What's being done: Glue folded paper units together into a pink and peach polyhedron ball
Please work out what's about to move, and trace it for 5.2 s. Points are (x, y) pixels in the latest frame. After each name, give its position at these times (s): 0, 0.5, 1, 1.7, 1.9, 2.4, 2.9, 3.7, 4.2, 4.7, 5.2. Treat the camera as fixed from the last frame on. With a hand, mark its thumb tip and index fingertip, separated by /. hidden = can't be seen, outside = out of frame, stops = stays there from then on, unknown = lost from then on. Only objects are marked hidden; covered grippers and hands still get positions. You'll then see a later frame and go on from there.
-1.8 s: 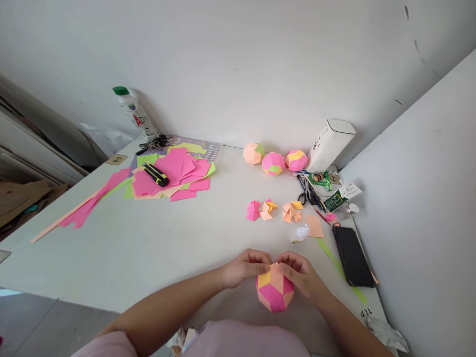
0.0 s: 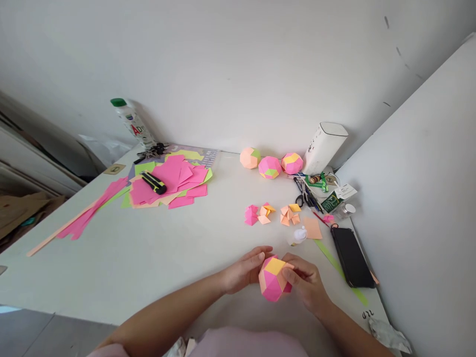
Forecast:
partly built pink and peach paper ball: (274, 279) (275, 265) (274, 263) (277, 262) (273, 261) (253, 257) (254, 256) (276, 253) (273, 258) (269, 268) (271, 263)
left hand: (265, 252)/(275, 250) (267, 257)/(281, 250) (267, 257)/(278, 245) (264, 247)/(277, 248) (260, 243)/(278, 250) (245, 229)/(270, 241) (246, 230)/(273, 248) (258, 240)/(281, 244) unknown
right hand: (285, 269)/(284, 282) (284, 272)/(283, 281) (284, 274)/(282, 283) (293, 257)/(289, 276) (298, 253)/(281, 267) (289, 251)/(284, 268) (280, 260)/(274, 252) (283, 267)/(287, 277) (282, 273)/(274, 273) (285, 274)/(280, 279) (286, 271)/(277, 271)

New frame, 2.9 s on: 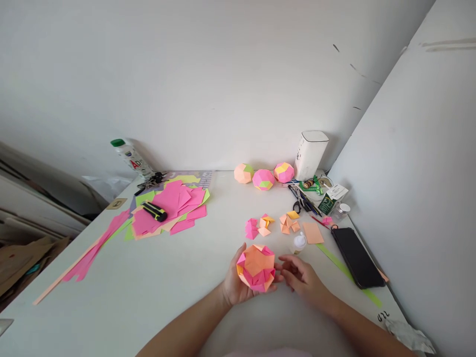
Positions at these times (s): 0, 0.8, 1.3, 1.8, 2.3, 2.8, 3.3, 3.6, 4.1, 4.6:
partly built pink and peach paper ball: (257, 269) (277, 262) (275, 267) (272, 279) (273, 274) (277, 289) (278, 280) (279, 276) (273, 269) (278, 265)
small glue bottle with yellow label: (298, 243) (298, 243) (298, 243) (298, 243) (298, 243) (298, 243) (298, 243) (302, 243) (316, 236) (316, 236)
left hand: (246, 243)/(275, 258) (258, 251)/(281, 252) unknown
right hand: (283, 270)/(277, 262) (286, 275)/(291, 285) (285, 282)/(278, 284) (289, 282)/(285, 288) (289, 279)/(281, 281) (283, 283)/(279, 282) (299, 255)/(307, 254) (295, 246)/(301, 231) (310, 243)/(316, 233) (296, 243)/(289, 236)

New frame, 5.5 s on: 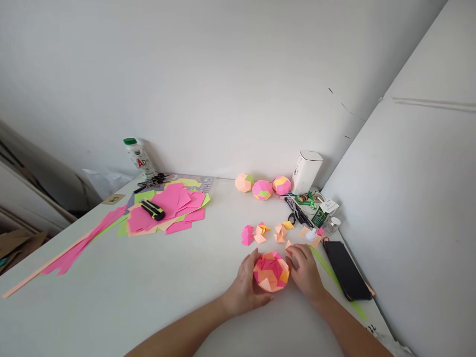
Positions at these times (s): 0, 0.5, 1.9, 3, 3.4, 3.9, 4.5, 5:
partly built pink and peach paper ball: (271, 273) (271, 262) stops
small glue bottle with yellow label: (309, 239) (309, 239) (310, 266) (299, 277) (299, 276) (299, 276) (296, 277) (303, 263)
folded peach paper unit: (289, 246) (273, 282) (269, 295) (267, 297) (267, 301) (267, 298) (267, 296) (256, 278)
left hand: (270, 300)/(258, 249) (264, 297)/(271, 284) (273, 290)/(267, 296) (271, 290)/(268, 296) (272, 294)/(271, 301) (272, 290)/(269, 299) (271, 289)/(267, 297) (256, 274)/(255, 285)
right hand: (290, 255)/(286, 253) (282, 293)/(284, 294) (308, 272)/(305, 256) (296, 285)/(298, 274) (296, 282)/(297, 274) (295, 280)/(297, 273) (292, 278)/(295, 276) (309, 248)/(303, 258)

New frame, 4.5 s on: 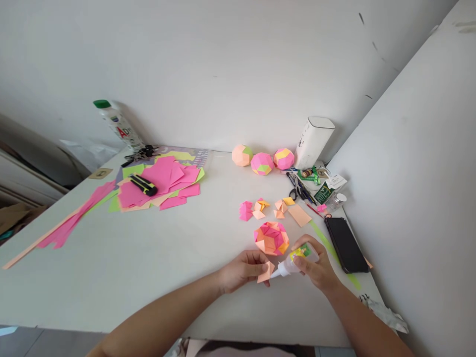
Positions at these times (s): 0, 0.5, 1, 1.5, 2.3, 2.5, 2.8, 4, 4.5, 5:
partly built pink and peach paper ball: (271, 239) (271, 239) (272, 233) (270, 234) (270, 242) (272, 241) (274, 246) (274, 257) (276, 257) (276, 252)
small glue bottle with yellow label: (298, 259) (306, 242) (310, 242) (313, 240) (313, 240) (311, 241) (311, 243) (298, 244) (296, 241) (296, 240)
folded peach paper unit: (266, 272) (254, 255) (261, 260) (260, 258) (262, 266) (262, 268) (260, 270) (253, 260) hidden hidden
left hand: (270, 266)/(266, 272) (255, 252)/(254, 261) (259, 264)/(261, 266) (260, 257)/(259, 263) (257, 274)/(266, 274) (261, 274)/(267, 276) (264, 266)/(259, 272) (254, 255)/(253, 265) (264, 279)/(274, 280) (262, 275)/(264, 281)
right hand: (292, 256)/(296, 254) (313, 227)/(305, 236) (310, 235)/(307, 236) (314, 232)/(313, 234) (314, 231)/(311, 235) (312, 232)/(309, 236) (314, 232)/(310, 237) (305, 231)/(298, 242) (302, 230)/(298, 243) (303, 229)/(304, 253)

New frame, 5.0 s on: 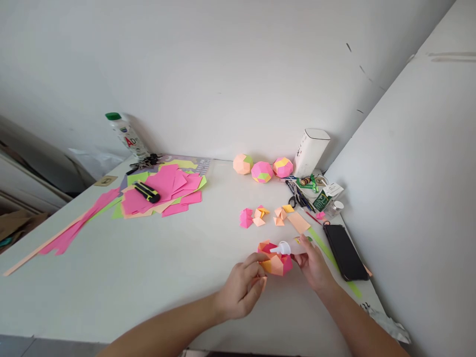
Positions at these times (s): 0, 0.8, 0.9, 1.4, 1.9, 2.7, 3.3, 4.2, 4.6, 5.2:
partly built pink and peach paper ball: (275, 259) (273, 263) (274, 265) (273, 264) (272, 263) (272, 263) (272, 261) (275, 256) (278, 255) (267, 248)
small glue bottle with yellow label: (295, 246) (302, 248) (304, 252) (300, 262) (298, 262) (299, 261) (300, 262) (304, 244) (304, 231) (300, 259)
folded peach paper unit: hidden (268, 276) (269, 278) (271, 276) (272, 279) (271, 280) (271, 279) (270, 270) (266, 274) (264, 261)
left hand: (262, 281)/(264, 288) (270, 277)/(269, 285) (270, 277)/(269, 285) (269, 283)/(275, 288) (266, 286)/(276, 287) (266, 285)/(275, 287) (265, 284)/(276, 285) (266, 279)/(273, 282) (266, 279)/(270, 285) (261, 268)/(269, 270)
right hand: (302, 235)/(303, 259) (303, 240)/(300, 246) (303, 246)/(302, 247) (293, 264)/(299, 256) (293, 263)/(298, 257) (293, 260)/(297, 257) (294, 260)/(298, 258) (313, 233)/(306, 240) (303, 238)/(302, 228) (298, 266)/(290, 251)

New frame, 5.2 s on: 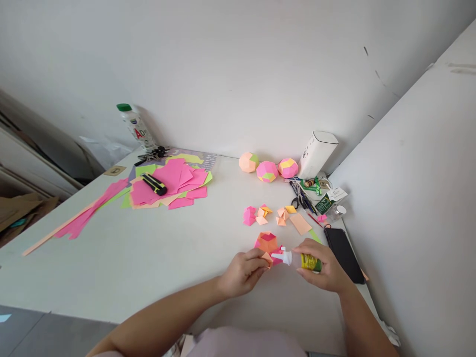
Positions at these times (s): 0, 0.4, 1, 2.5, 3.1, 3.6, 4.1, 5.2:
small glue bottle with yellow label: (301, 261) (297, 262) (299, 255) (293, 260) (293, 263) (291, 259) (292, 263) (307, 239)
right hand: (299, 267)/(292, 252) (296, 269)/(288, 255) (296, 260)/(293, 246) (293, 265)/(288, 256) (292, 270)/(286, 259) (290, 263)/(287, 254) (291, 269)/(286, 260) (301, 242)/(309, 232)

